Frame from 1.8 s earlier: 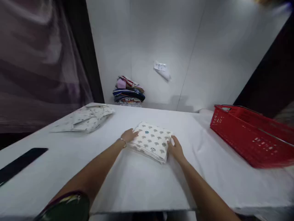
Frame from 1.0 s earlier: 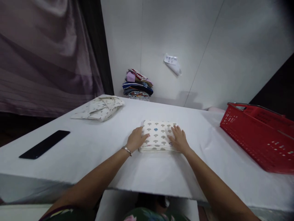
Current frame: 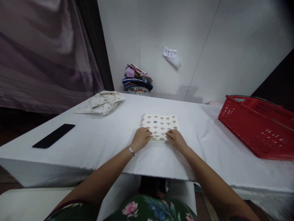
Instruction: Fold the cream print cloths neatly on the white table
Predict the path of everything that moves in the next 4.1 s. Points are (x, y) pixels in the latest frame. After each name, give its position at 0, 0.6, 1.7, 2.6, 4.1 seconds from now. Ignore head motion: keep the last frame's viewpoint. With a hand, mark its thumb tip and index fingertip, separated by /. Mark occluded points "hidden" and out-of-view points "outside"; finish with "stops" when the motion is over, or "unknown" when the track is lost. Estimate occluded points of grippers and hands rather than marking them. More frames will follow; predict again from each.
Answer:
left hand: (152, 136)/(152, 136) (153, 138)/(153, 137) (152, 139)/(153, 140) (156, 133)/(154, 126) (145, 120)/(143, 122)
right hand: (167, 136)/(165, 135) (167, 138)/(165, 137) (168, 140)/(164, 139) (157, 131)/(159, 125) (172, 123)/(175, 119)

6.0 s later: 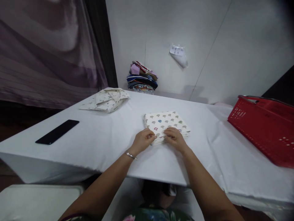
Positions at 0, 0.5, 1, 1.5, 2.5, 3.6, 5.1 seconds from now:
left hand: (155, 137)/(154, 137) (158, 139)/(157, 137) (157, 137)/(157, 139) (158, 137)/(157, 139) (159, 138)/(157, 139) (158, 140)/(157, 140) (166, 138)/(165, 136)
right hand: (166, 136)/(163, 133) (166, 135)/(163, 135) (167, 135)/(164, 136) (165, 137)/(163, 136) (167, 136)/(164, 135) (167, 138)/(164, 137) (177, 133)/(174, 132)

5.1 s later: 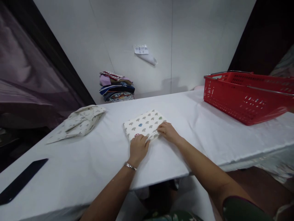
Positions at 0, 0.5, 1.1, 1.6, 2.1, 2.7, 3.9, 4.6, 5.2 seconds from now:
left hand: (149, 141)/(148, 139) (149, 141)/(149, 138) (149, 141)/(149, 138) (149, 141)/(149, 138) (149, 141)/(149, 138) (148, 140)/(148, 139) (154, 138)/(155, 133) stops
right hand: (158, 131)/(156, 131) (159, 131)/(156, 131) (159, 133)/(156, 133) (160, 132)/(157, 133) (160, 134)/(157, 134) (159, 132)/(156, 132) (168, 126)/(164, 125) (169, 127)/(166, 127) (168, 125)/(165, 125)

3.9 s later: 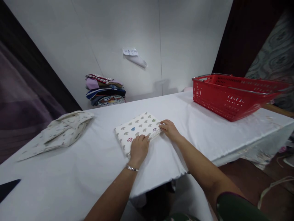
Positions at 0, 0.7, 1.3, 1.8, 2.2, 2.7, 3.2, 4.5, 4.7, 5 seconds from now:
left hand: (148, 141)/(149, 137) (148, 141)/(149, 137) (148, 141)/(149, 137) (148, 141)/(149, 137) (148, 141)/(149, 137) (148, 141)/(149, 138) (148, 141)/(149, 137) (143, 142)/(144, 144) (143, 142)/(144, 145) (143, 143)/(145, 147)
right hand: (161, 128)/(158, 127) (163, 129)/(159, 129) (161, 127)/(158, 127) (163, 130)/(159, 129) (162, 128)/(159, 128) (163, 132)/(159, 130) (161, 127)/(158, 127) (161, 126)/(157, 123) (146, 124)/(145, 118) (147, 126)/(150, 119)

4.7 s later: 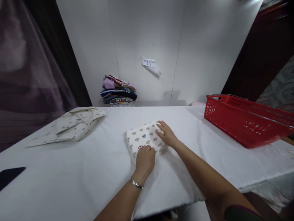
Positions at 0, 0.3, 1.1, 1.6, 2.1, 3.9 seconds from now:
left hand: (153, 151)/(154, 155) (153, 152)/(154, 157) (126, 137)/(125, 131) (124, 135)/(127, 131) (140, 138)/(136, 131) (134, 133)/(130, 130)
right hand: (158, 132)/(157, 126) (157, 134)/(160, 128) (158, 135)/(160, 129) (158, 135)/(160, 129) (158, 136)/(159, 129) (163, 132)/(165, 133)

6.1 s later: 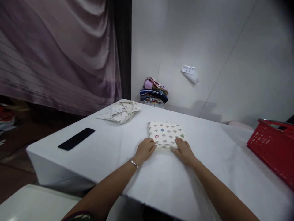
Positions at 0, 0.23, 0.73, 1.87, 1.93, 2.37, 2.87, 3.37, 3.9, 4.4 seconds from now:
folded cream mushroom-print cloth: (167, 134) (166, 135) (168, 135) (167, 135) (167, 135) (166, 134) (166, 134) (166, 135) (163, 138) (162, 140)
left hand: (155, 146)/(156, 146) (150, 139)/(151, 140) (150, 124)/(151, 127) unknown
right hand: (175, 147)/(175, 139) (174, 147)/(175, 140) (164, 150)/(164, 141) (165, 150)/(164, 141) (165, 150)/(164, 141) (165, 149)/(164, 139) (174, 139)/(175, 134) (182, 137)/(185, 136) (178, 144)/(178, 143) (179, 147)/(178, 148)

